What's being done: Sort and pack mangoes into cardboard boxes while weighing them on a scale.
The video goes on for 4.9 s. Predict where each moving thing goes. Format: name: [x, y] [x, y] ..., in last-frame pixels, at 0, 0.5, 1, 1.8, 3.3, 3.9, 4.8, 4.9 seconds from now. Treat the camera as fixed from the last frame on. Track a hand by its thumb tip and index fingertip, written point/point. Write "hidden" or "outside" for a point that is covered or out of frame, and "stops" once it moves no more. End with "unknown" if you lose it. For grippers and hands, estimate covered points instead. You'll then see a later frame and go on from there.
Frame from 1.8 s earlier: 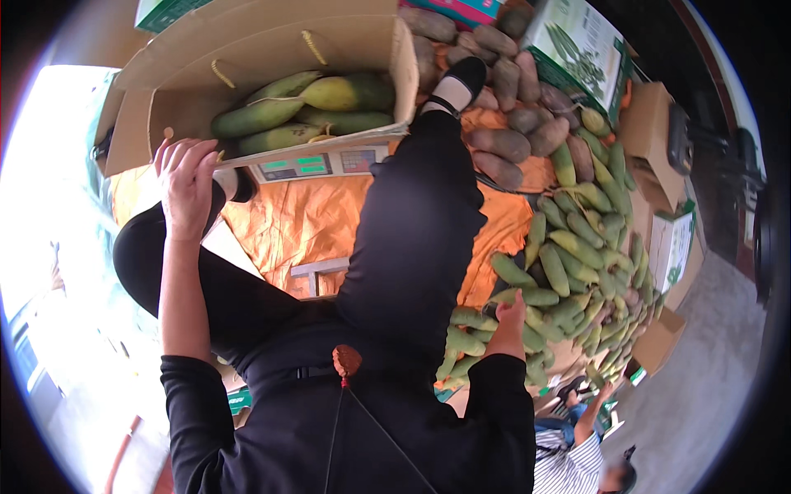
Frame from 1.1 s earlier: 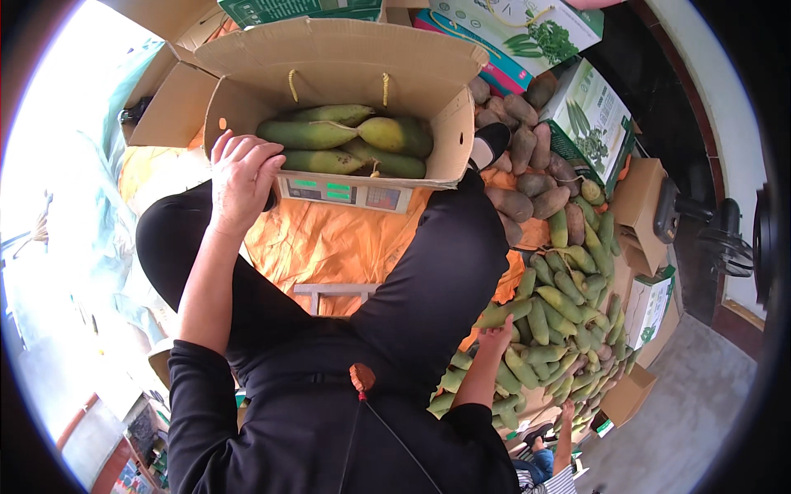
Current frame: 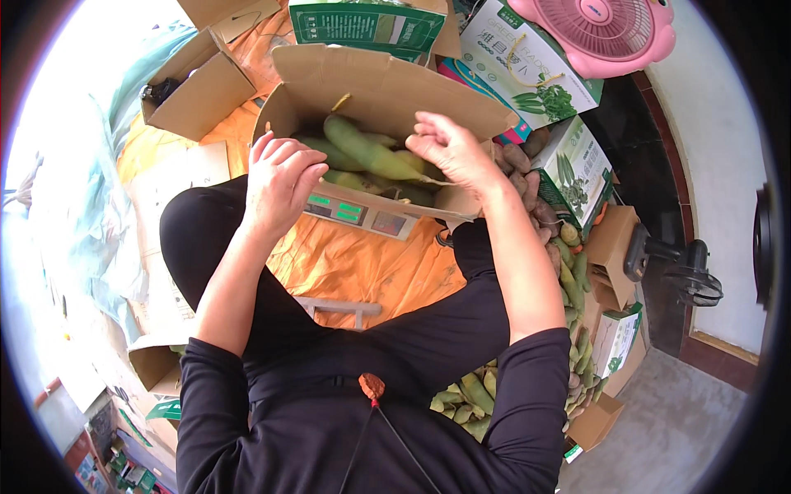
cardboard produce box with rope handles: [377, 142] [379, 142] [385, 140] [372, 135] [162, 322] [112, 321] stops
left hand: [323, 165]/[318, 160] [320, 159]/[317, 155] [288, 132]/[289, 116] [283, 115]/[283, 112] [133, 313]/[135, 310] [94, 311]/[88, 310] [314, 186]/[324, 163] [315, 181]/[322, 159]
right hand: [408, 140]/[416, 120] [512, 150]/[510, 143] [498, 164]/[498, 163] [481, 165]/[480, 160] [197, 304]/[213, 280] [177, 164]/[178, 156] [448, 62]/[448, 63] [450, 34]/[456, 38]

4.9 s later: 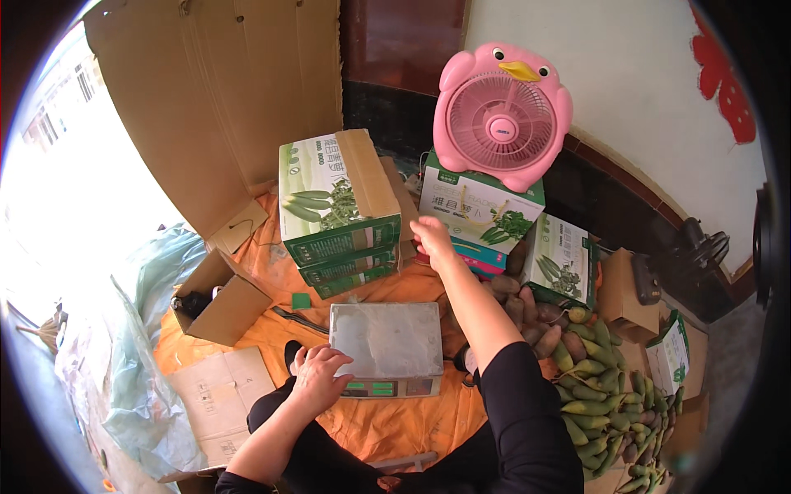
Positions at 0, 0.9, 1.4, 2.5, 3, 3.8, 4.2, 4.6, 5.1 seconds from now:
green and white taped cardboard box: [340, 195] [332, 248] [365, 291] [397, 323] [391, 318] [383, 324] stops
long green radish: hidden hidden hidden hidden outside [512, 490] [523, 474] [579, 350] [387, 327]
left hand: [351, 380]/[351, 363] [358, 394]/[360, 379] [359, 414]/[362, 402] [355, 370]/[358, 354] [352, 373]/[362, 354] [343, 379]/[348, 357] [342, 371]/[348, 368] stops
right hand: [411, 222]/[418, 219] [345, 292]/[341, 286] [415, 346]/[412, 337] [540, 339]/[539, 326] [511, 459]/[511, 456] outside [526, 467]/[541, 455] [603, 369]/[622, 350] [395, 329]/[420, 307]

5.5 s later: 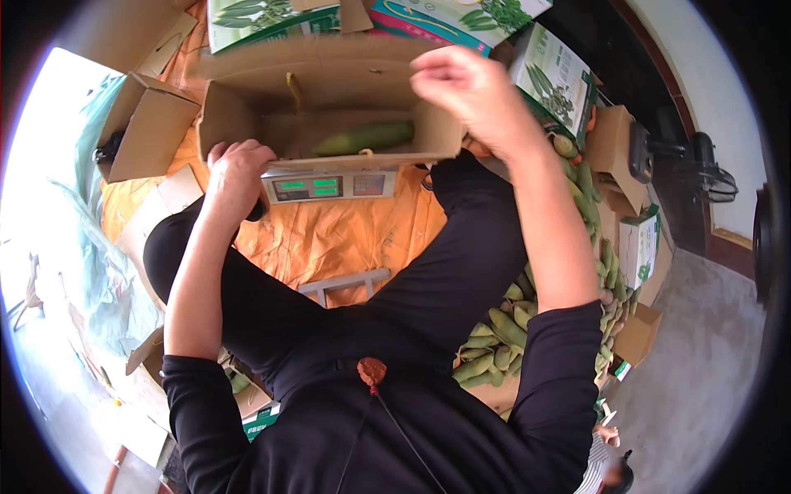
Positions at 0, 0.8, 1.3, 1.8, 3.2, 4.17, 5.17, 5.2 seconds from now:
long green radish: hidden [475, 328] [470, 330] [505, 327] [382, 119] stops
plump green radish with root tail: hidden hidden hidden hidden hidden [444, 351] [439, 333] [444, 331]
left hand: [264, 165]/[271, 160] [256, 164]/[257, 154] [258, 167]/[260, 159] [261, 168]/[264, 159] [260, 170]/[262, 166] [246, 164]/[245, 157] [250, 173]/[253, 167] [246, 176]/[250, 169]
right hand: [416, 84]/[417, 69] [442, 329]/[444, 320] [440, 339]/[440, 329] [465, 314]/[464, 309] [426, 96]/[429, 82] [421, 336]/[420, 327] [435, 332]/[442, 322] [441, 327]/[450, 319]

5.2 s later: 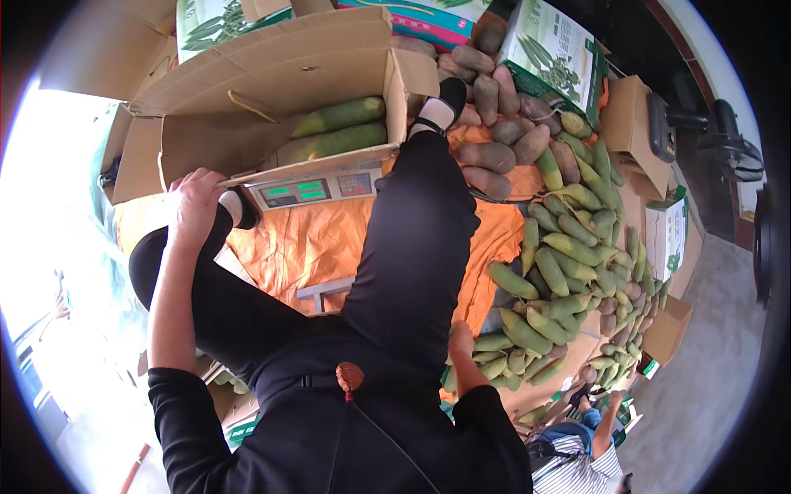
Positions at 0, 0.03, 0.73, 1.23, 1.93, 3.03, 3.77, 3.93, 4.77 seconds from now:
plump green radish with root tail: [457, 336] [462, 334] [567, 146] [284, 115] [293, 137] stops
long green radish: hidden hidden hidden hidden hidden hidden [563, 220] [589, 178] [335, 113]
right hand: [450, 335]/[457, 325] [456, 331]/[465, 322] [614, 191]/[650, 168] [288, 93]/[312, 81] [523, 223]/[527, 221] [503, 285]/[502, 269] [575, 239]/[592, 226] [629, 220]/[648, 204] [347, 71]/[368, 52]

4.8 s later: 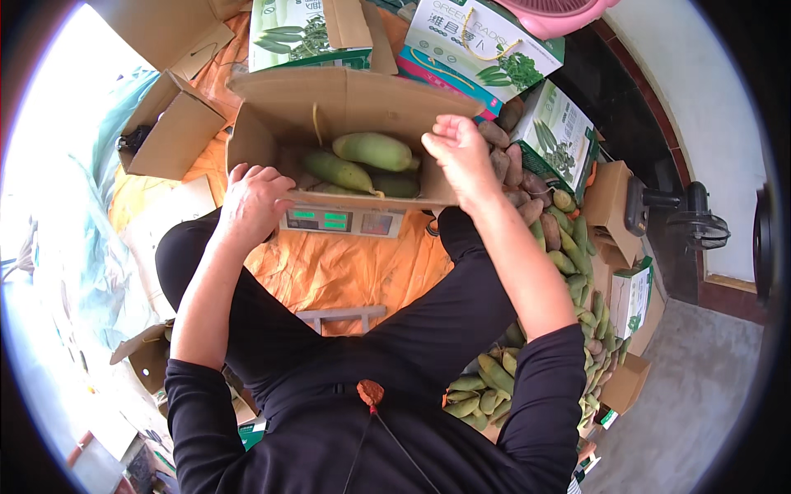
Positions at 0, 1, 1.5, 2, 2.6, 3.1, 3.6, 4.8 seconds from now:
small yellow-green radish: hidden [423, 401] [423, 401] [414, 404] [449, 373] [563, 239] [353, 100] [341, 173]
right hand: [426, 133]/[440, 121] [439, 367]/[441, 367] [428, 369]/[440, 360] [425, 367]/[426, 367] [484, 345]/[476, 347] [622, 258]/[600, 256] outside/[388, 1] [399, 340]/[410, 334]

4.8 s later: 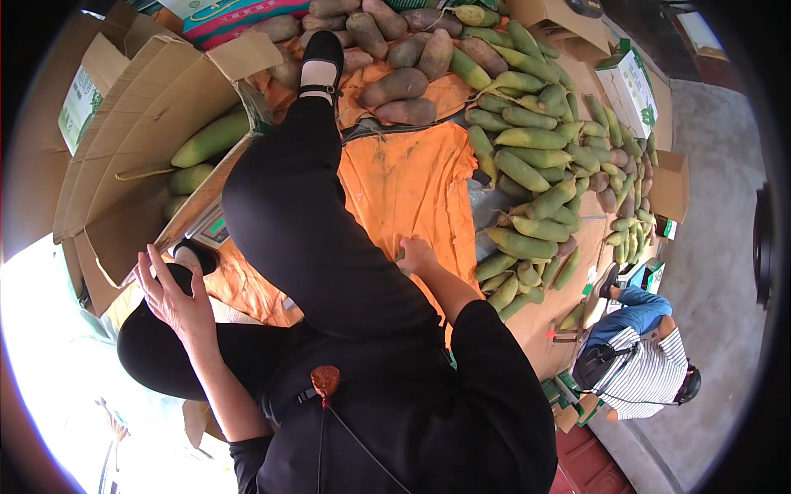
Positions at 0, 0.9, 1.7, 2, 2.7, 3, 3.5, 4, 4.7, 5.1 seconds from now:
long curved green radish: [402, 256] [437, 209] [103, 166] [128, 198] [160, 183] stops
right hand: [396, 263]/[406, 250] [432, 211]/[442, 194] [66, 235]/[35, 213] [95, 220]/[80, 192] [381, 107]/[377, 91] [424, 196]/[422, 190] [404, 242]/[405, 235] [467, 239]/[470, 233] [520, 234]/[519, 228] [524, 221]/[524, 218]

